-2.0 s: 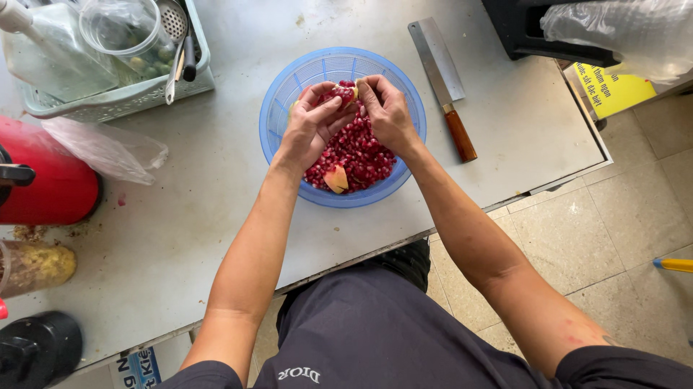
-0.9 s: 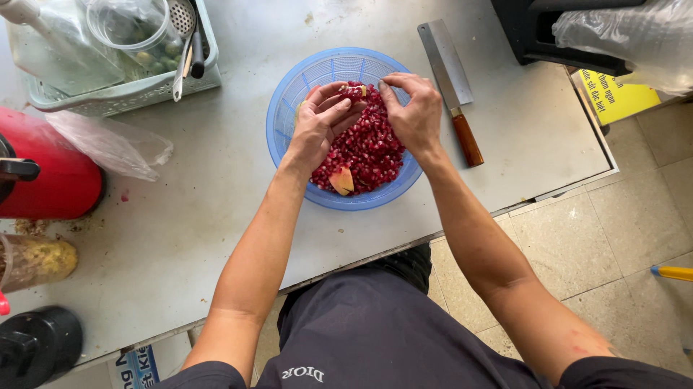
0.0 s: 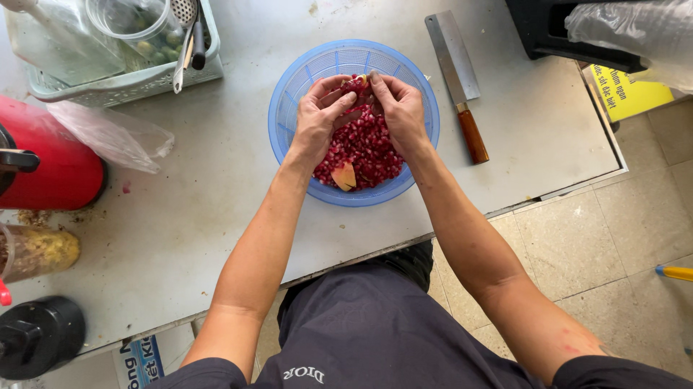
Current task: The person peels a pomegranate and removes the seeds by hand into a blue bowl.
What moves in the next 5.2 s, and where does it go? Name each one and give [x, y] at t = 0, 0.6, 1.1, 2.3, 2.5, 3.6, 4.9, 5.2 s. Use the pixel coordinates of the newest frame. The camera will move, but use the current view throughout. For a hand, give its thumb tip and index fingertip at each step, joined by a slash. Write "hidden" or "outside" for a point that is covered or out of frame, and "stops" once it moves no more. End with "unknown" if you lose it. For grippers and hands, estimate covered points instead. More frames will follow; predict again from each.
left hand: [351, 94]/[348, 79] [338, 85]/[338, 72] [350, 93]/[345, 71] [346, 96]/[349, 79] [346, 98]/[349, 82] [353, 100]/[353, 87] stops
right hand: [373, 78]/[363, 79] [368, 89]/[360, 75] [363, 87]/[360, 77] [352, 90]/[356, 79] [353, 91]/[355, 80] [357, 91]/[357, 83] [362, 85]/[357, 89] [367, 81]/[356, 92]

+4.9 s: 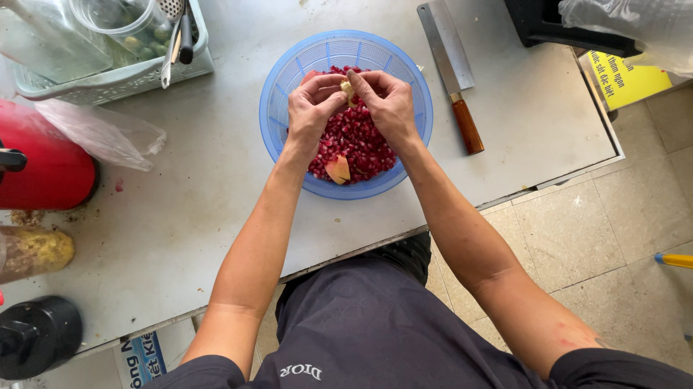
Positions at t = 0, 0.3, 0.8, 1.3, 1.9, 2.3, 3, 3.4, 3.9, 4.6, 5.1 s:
small pomegranate piece: [346, 90] [348, 89] [344, 79] [346, 77] [347, 72] [432, 80] hidden hidden hidden hidden hidden
large pomegranate chunk: [311, 77] [311, 77] [311, 77] [311, 77] [311, 77] [311, 77] [310, 76] [339, 78] [335, 66] [339, 84] [335, 75]
left hand: [343, 93]/[344, 79] [343, 94]/[345, 78] [338, 87]/[336, 75] [337, 85]/[335, 70] [339, 84]/[334, 64] [288, 67]/[295, 61] [310, 71]/[304, 82] [323, 68]/[331, 61] [322, 53]/[326, 55] [336, 55]/[341, 71] [325, 47]/[325, 68]
right hand: [354, 76]/[349, 80] [359, 72]/[349, 84] [352, 78]/[351, 83] [367, 71]/[353, 75] [361, 76]/[356, 64] [455, 52]/[456, 43] [354, 81]/[351, 73] [358, 75]/[350, 62] [357, 73]/[353, 61] [367, 67]/[350, 74] [351, 82]/[343, 68]

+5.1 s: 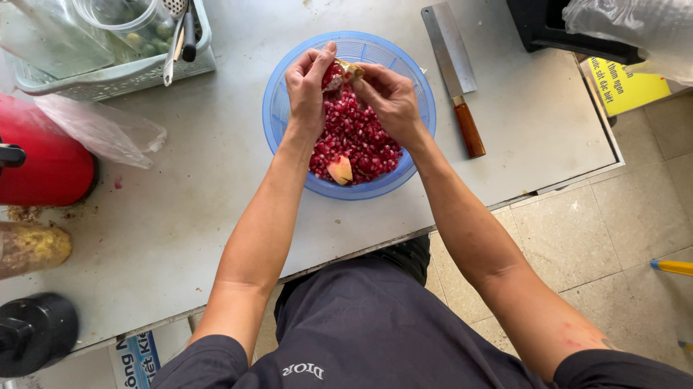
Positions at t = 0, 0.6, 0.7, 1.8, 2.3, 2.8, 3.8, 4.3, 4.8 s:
large pomegranate chunk: [340, 75] [351, 78] [351, 82] [350, 92] [353, 75] [356, 74] [344, 80] [345, 79] [347, 86]
yellowish pomegranate peel: hidden hidden hidden hidden hidden [374, 63] [436, 67] stops
left hand: [329, 46]/[328, 67] [343, 51]/[344, 64] [356, 63]/[349, 63] [336, 54]/[341, 55] [359, 71]/[349, 61] [359, 71]/[359, 66] [325, 61]/[347, 66] [328, 51]/[353, 67] [327, 59]/[354, 81]
right hand: [355, 82]/[347, 67] [373, 67]/[363, 80] [375, 66]/[365, 79] [367, 73]/[361, 85] [367, 69]/[365, 63] [378, 63]/[373, 62] [447, 47]/[454, 37] [354, 84]/[353, 77] [373, 71]/[372, 67]

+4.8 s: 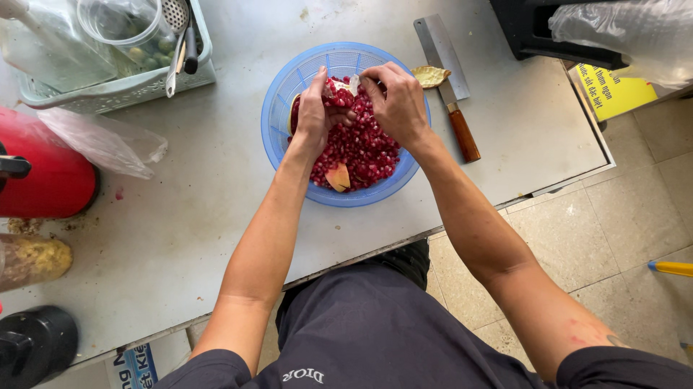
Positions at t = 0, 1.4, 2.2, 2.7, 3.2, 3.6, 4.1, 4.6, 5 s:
left hand: [320, 69]/[346, 89] [334, 71]/[352, 70] [341, 72]/[356, 77] [344, 75]/[358, 82] [341, 77]/[357, 85] stops
right hand: [364, 79]/[363, 76] [429, 50]/[432, 43] [370, 83]/[370, 80] [364, 93]/[365, 89] [366, 93]/[365, 89] [366, 96]/[363, 90] [373, 82]/[372, 77] [357, 100]/[357, 92] [367, 89]/[365, 84]

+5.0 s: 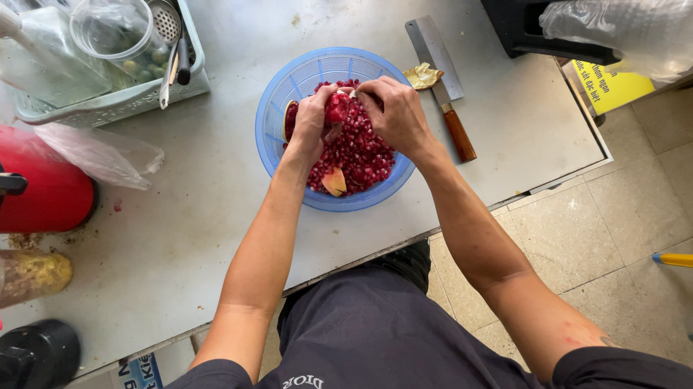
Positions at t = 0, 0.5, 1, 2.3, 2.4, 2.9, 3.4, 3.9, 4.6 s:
large pomegranate chunk: [337, 107] [333, 110] [339, 101] [328, 96] [328, 96] [334, 98] [338, 93] [335, 96] [340, 88]
left hand: [332, 85]/[351, 91] [321, 74]/[343, 92] [331, 78]/[348, 85] [312, 74]/[337, 78] [313, 72]/[338, 78] [327, 87]/[343, 72] [338, 89]/[344, 75] [320, 77]/[338, 77] [342, 90]/[337, 67]
right hand: [360, 94]/[359, 89] [356, 99]/[348, 91] [354, 97]/[355, 91] [367, 86]/[368, 85] [370, 88]/[369, 87] [417, 72]/[421, 71] [354, 97]/[354, 92] [426, 74]/[425, 52] [358, 75]/[354, 79]

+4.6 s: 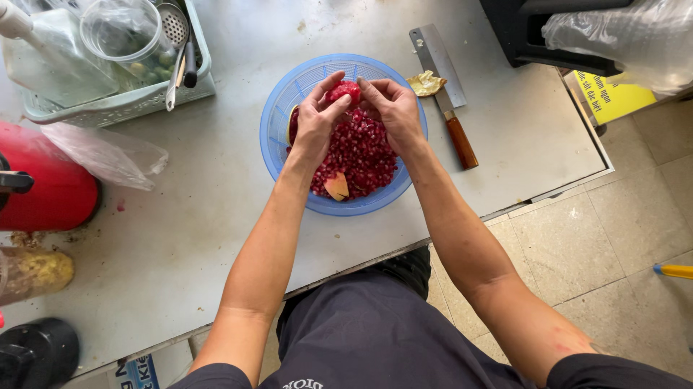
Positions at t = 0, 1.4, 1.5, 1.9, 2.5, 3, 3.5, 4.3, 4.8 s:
left hand: [347, 96]/[343, 73] [357, 98]/[355, 82] [355, 99]/[353, 83] [355, 100]/[354, 87] [345, 96]/[349, 86] [350, 95]/[350, 80] [352, 99]/[355, 86] stops

